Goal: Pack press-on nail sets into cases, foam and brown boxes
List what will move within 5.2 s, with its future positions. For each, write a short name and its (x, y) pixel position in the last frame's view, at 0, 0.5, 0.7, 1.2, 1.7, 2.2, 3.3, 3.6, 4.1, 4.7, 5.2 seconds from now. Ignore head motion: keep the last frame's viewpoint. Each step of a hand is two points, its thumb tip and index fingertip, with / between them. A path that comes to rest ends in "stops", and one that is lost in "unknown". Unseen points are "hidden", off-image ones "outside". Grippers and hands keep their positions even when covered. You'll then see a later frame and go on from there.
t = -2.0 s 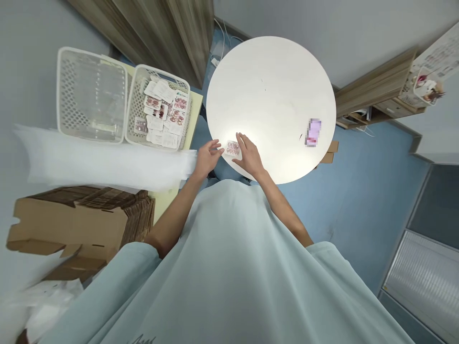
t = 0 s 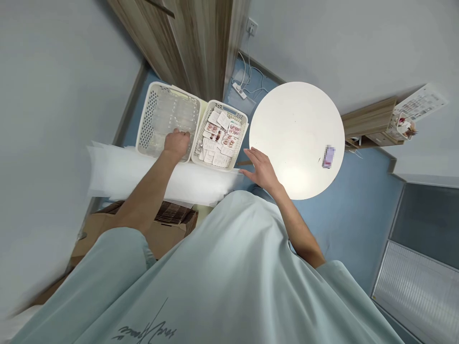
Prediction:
pink press-on nail card: (265, 166) (265, 166) (265, 166) (265, 166) (265, 166) (265, 166) (265, 166) (266, 166) (268, 166) (307, 173) (303, 178)
clear hinged plastic case: hidden (187, 136) (220, 143) (299, 172) (323, 184) (315, 191) (279, 178) (261, 181) (263, 179) (303, 175) (308, 174)
left hand: (193, 146)/(193, 143) (191, 139)/(189, 135) (230, 147)/(222, 141) (307, 176)/(296, 164) (332, 191)/(320, 175) (322, 196)/(311, 180) (281, 184)/(276, 169) (261, 186)/(256, 173) (262, 185)/(258, 173) (302, 175)/(299, 169) (309, 171)/(306, 167)
right hand: (240, 170)/(240, 149) (247, 171)/(247, 152) (252, 171)/(253, 148) (295, 180)/(298, 160) (324, 192)/(317, 180) (321, 196)/(310, 186) (293, 167)/(284, 170) (269, 169)/(270, 163) (272, 168)/(271, 165) (315, 175)/(314, 172) (310, 178)/(307, 174)

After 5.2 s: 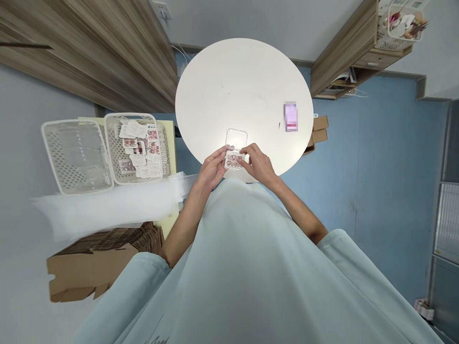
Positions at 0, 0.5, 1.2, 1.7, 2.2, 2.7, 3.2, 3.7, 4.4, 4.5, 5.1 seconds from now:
pink press-on nail card: (234, 161) (232, 162) (228, 167) (226, 163) (227, 163) (224, 162) (215, 161) stops
clear hinged plastic case: (235, 155) (232, 156) (227, 162) (226, 163) (227, 163) (224, 163) (215, 161) (214, 159) stops
left hand: (228, 151)/(231, 147) (225, 153)/(227, 147) (219, 159)/(222, 151) (220, 158)/(221, 149) (220, 163)/(217, 151) (219, 168)/(216, 161) (213, 166)/(210, 162) (211, 168)/(210, 163) (156, 201)/(155, 196) (147, 206)/(147, 202) (117, 228)/(119, 220)
right hand: (238, 158)/(238, 155) (236, 153)/(238, 150) (236, 143)/(236, 142) (233, 174)/(235, 168) (232, 170)/(238, 173) (227, 169)/(234, 172) (222, 165)/(224, 170) (221, 165)/(219, 167) (164, 197)/(165, 194) (156, 201)/(157, 199) (147, 203)/(148, 203)

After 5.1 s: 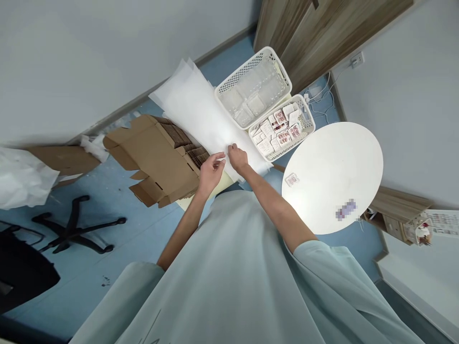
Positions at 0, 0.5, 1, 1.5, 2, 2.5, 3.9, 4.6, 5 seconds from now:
pink press-on nail card: (292, 180) (292, 180) (292, 180) (292, 180) (292, 180) hidden (305, 189) (301, 192) hidden
clear hinged plastic case: (292, 180) (292, 180) (292, 180) (292, 180) (292, 180) (292, 180) (306, 189) (301, 192) hidden
white foam sheet: (209, 122) (215, 128) (304, 168) (339, 198) (343, 197) (325, 187) (321, 189) (328, 196) (320, 187)
left hand: (225, 160)/(226, 155) (232, 155)/(231, 148) (291, 163)/(283, 155) (333, 201)/(323, 197) (331, 206)/(322, 203) (308, 183)/(305, 181) (300, 192)/(307, 185) (296, 195)/(304, 189) (303, 187)/(299, 186)
right hand: (233, 153)/(229, 152) (237, 152)/(235, 154) (319, 178)/(310, 179) (327, 209)/(326, 200) (318, 202)/(315, 196) (314, 200)/(311, 200) (306, 209)/(305, 208) (309, 206)/(307, 205) (296, 195)/(294, 194)

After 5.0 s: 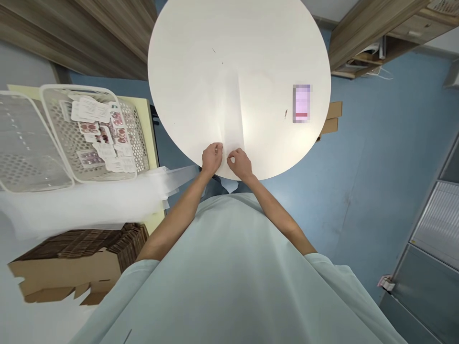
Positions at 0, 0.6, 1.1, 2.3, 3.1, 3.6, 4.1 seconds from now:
white foam sheet: (231, 126) (229, 130) (230, 130) (233, 129) (229, 122) (228, 120) (227, 141)
left hand: (222, 145)/(224, 145) (225, 149)/(225, 151) (226, 147)/(228, 145) (230, 160)/(234, 150) (224, 141)/(223, 142) (226, 139)/(234, 131) (232, 164)/(230, 150)
right hand: (229, 158)/(227, 159) (240, 150)/(242, 148) (238, 147)/(241, 150) (245, 155)/(237, 148) (240, 139)/(241, 139) (235, 141)/(230, 132) (236, 161)/(235, 152)

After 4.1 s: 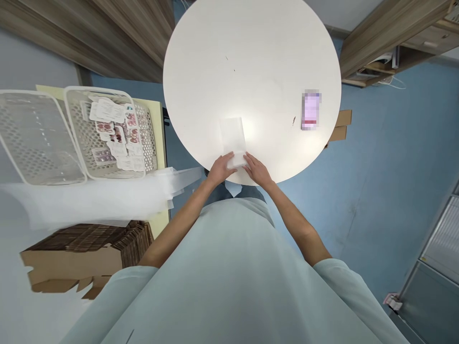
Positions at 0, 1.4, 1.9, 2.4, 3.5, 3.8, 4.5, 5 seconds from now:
white foam sheet: (234, 145) (235, 156) (234, 152) (230, 149) (204, 149) stops
left hand: (237, 168)/(236, 153) (231, 175)/(235, 160) (235, 159)/(232, 157) (235, 154)/(221, 148) (195, 153)/(193, 148) (200, 160)/(195, 156) (174, 216)/(166, 218) (116, 259)/(114, 258)
right hand: (242, 165)/(241, 156) (238, 173)/(235, 162) (239, 156)/(237, 153) (239, 149)/(235, 143) (210, 154)/(211, 153) (223, 160)/(223, 159) (209, 180)/(217, 179) (141, 243)/(154, 235)

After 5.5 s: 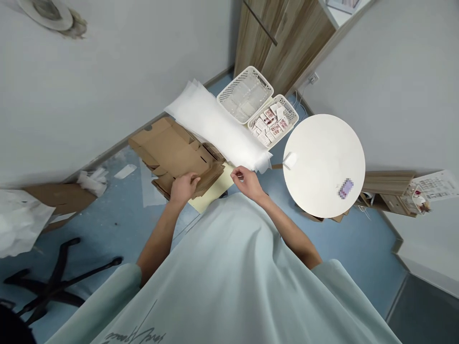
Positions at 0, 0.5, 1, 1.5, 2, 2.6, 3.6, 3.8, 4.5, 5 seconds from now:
brown folding cardboard box: (174, 158) (173, 158) (172, 160) (270, 143) (336, 166) (311, 179) stops
left hand: (198, 178)/(199, 177) (200, 177)/(203, 177) (176, 175)/(184, 163) (258, 184)/(276, 176) (314, 187)/(321, 189) (297, 193)/(300, 195) (295, 186)/(296, 187) (295, 180)/(297, 175) (303, 182)/(299, 179) (297, 180)/(296, 181)
right hand: (232, 174)/(229, 176) (218, 183)/(212, 183) (216, 188)/(210, 178) (309, 166)/(303, 170) (344, 195)/(338, 200) (314, 200)/(312, 203) (301, 196)/(315, 182) stops

